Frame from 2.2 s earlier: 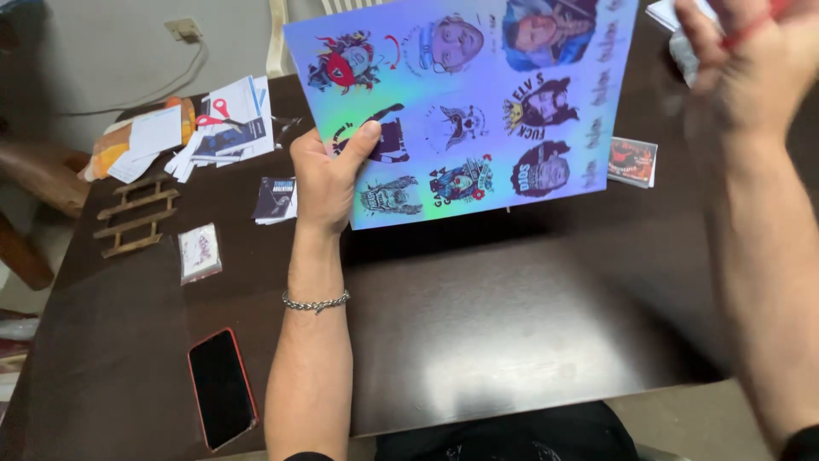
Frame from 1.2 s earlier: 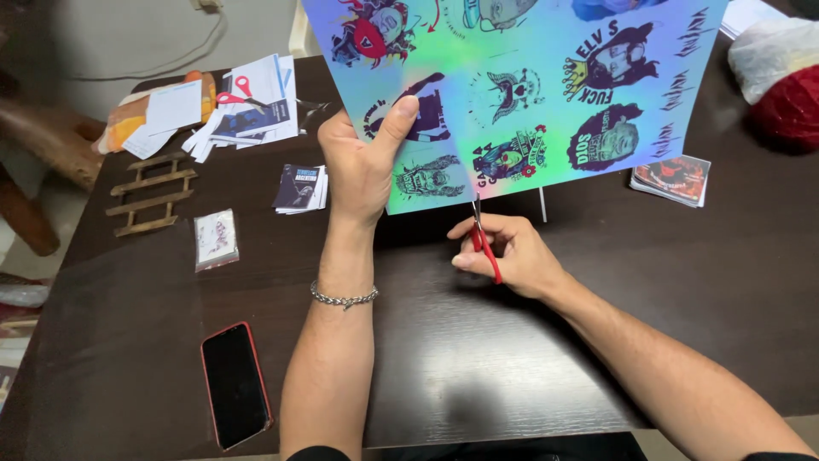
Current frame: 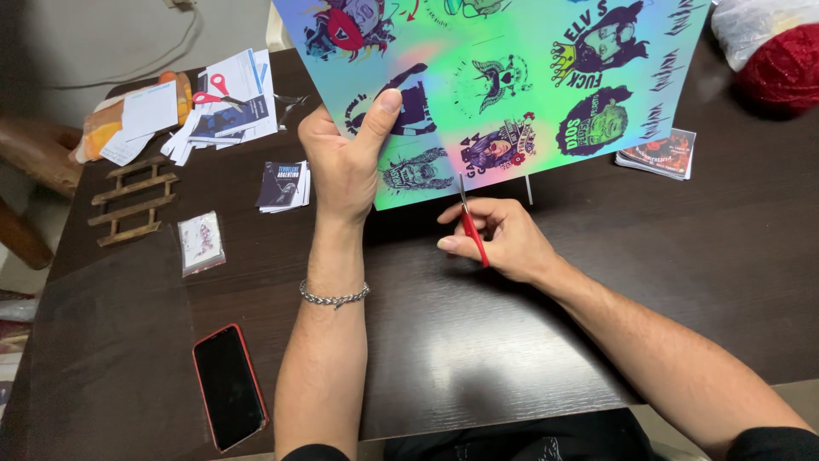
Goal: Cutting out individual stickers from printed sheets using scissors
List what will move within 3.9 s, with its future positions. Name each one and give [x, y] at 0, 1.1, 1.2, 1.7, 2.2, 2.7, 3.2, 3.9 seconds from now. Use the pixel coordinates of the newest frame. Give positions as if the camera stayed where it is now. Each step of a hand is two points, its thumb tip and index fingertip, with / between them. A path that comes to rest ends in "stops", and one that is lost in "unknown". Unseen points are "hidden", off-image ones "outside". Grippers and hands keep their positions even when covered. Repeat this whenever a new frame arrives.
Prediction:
holographic sticker sheet: [493, 74] [496, 79] [495, 79] [497, 78] [498, 75] [447, 65] [479, 136] [474, 97]
red-handled scissors: [468, 222] [468, 224] [467, 224] [468, 224] [469, 222] [499, 278] [669, 80] outside
left hand: [392, 96]/[391, 86] [394, 98]/[393, 93] [394, 98]/[392, 90] [394, 96]/[395, 90] [394, 96]/[395, 89] [350, 90]/[347, 87] [399, 156]/[384, 174] [417, 128]/[420, 141]
right hand: [441, 245]/[442, 229] [441, 245]/[442, 231] [442, 245]/[443, 231] [441, 244]/[444, 231] [443, 243]/[445, 229] [473, 317]/[450, 267] [571, 141]/[616, 10] [600, 33]/outside

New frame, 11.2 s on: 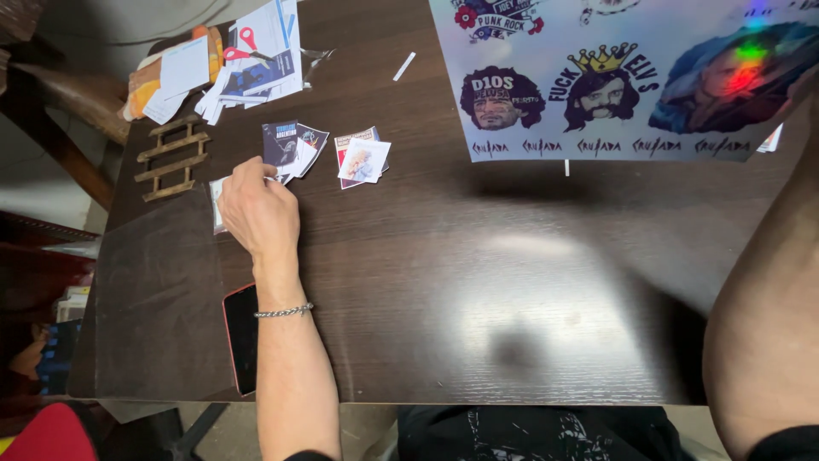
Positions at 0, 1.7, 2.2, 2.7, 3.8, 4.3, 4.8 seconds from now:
dark sticker with red-capped figure: hidden [385, 236] [397, 242] [396, 248] [405, 249] stops
left hand: [267, 183]/[273, 180] [393, 195]/[402, 182] [401, 207]/[395, 170] [402, 212]/[392, 178] [406, 208]/[400, 183] stops

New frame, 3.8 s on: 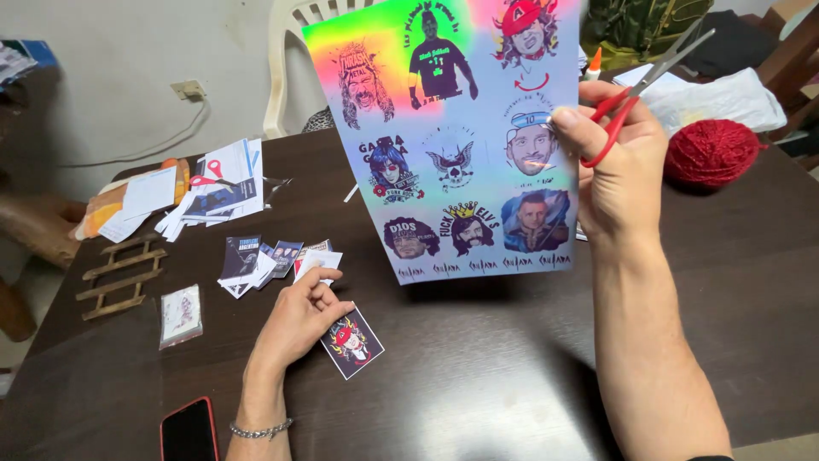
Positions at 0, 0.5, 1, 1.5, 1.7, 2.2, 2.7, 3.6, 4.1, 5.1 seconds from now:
holographic sticker sheet: [454, 147] [453, 149] [453, 149] [456, 148] [454, 147] [455, 144] [451, 146] [487, 282] [400, 144] [432, 189]
red-handled scissors: [633, 93] [627, 97] [623, 98] [624, 98] [624, 98] [627, 96] [635, 97] [510, 225] [461, 309] [432, 304]
dark sticker with red-capped figure: [349, 341] [349, 343] [347, 344] [347, 344] [344, 342] [318, 301] [276, 306] stops
left hand: [351, 305]/[345, 284] [350, 307]/[344, 285] [349, 307]/[343, 286] [348, 307]/[341, 286] [345, 306]/[338, 284] [301, 271]/[284, 263] [270, 260]/[240, 248] [405, 279]/[403, 259] [315, 188]/[301, 179] [370, 204]/[361, 199]
right hand: [560, 114]/[585, 91] [554, 118]/[580, 93] [550, 119]/[575, 93] [550, 119]/[577, 93] [552, 119]/[577, 93] [553, 117]/[580, 90] [552, 120]/[581, 89] [496, 223]/[488, 196] [440, 379]/[437, 328] [408, 330]/[408, 308]

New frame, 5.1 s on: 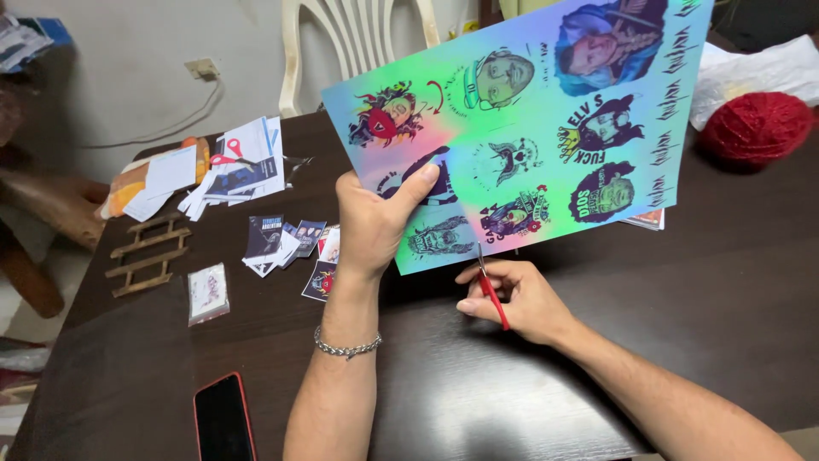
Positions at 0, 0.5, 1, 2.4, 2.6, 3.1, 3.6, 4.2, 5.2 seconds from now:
holographic sticker sheet: [512, 147] [512, 145] [513, 149] [541, 163] [540, 162] [545, 166] [553, 167] [556, 177] [561, 162]
red-handled scissors: [486, 282] [485, 281] [484, 284] [491, 292] [490, 289] [490, 290] [494, 289] [500, 278] [518, 289]
left hand: [440, 165]/[429, 160] [435, 169]/[424, 156] [431, 171]/[418, 160] [451, 227]/[433, 214] [450, 229]/[432, 216] [463, 213]/[423, 213] [477, 220]/[437, 205] [477, 215]/[459, 200] [495, 221]/[469, 204]
right hand: [462, 309]/[459, 286] [460, 308]/[459, 288] [460, 310]/[458, 288] [456, 313]/[475, 321] [455, 312]/[473, 324] [455, 312]/[468, 321] [463, 310]/[469, 317] [480, 317]/[466, 301] [474, 310]/[483, 302]

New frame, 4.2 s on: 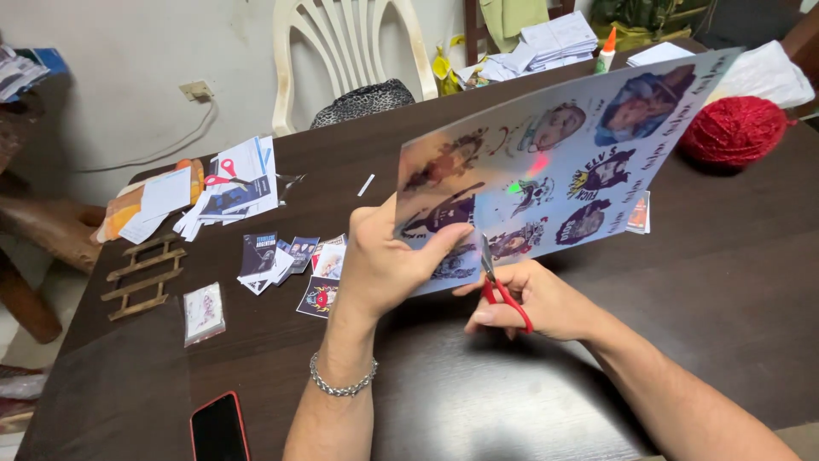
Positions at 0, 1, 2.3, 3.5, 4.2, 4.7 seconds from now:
holographic sticker sheet: [537, 183] [543, 168] [563, 178] [572, 182] [566, 186] [559, 193]
red-handled scissors: [493, 280] [511, 291] [515, 288] [520, 281] [517, 279] [518, 290]
left hand: [465, 222]/[446, 208] [482, 227]/[457, 212] [491, 235]/[466, 223] [496, 245]/[474, 230] [491, 233]/[468, 214] [481, 237]/[462, 207]
right hand: [475, 320]/[460, 304] [469, 313]/[477, 305] [477, 317]/[482, 306] [478, 311]/[487, 301] [480, 308]/[505, 311] [480, 310]/[511, 312]

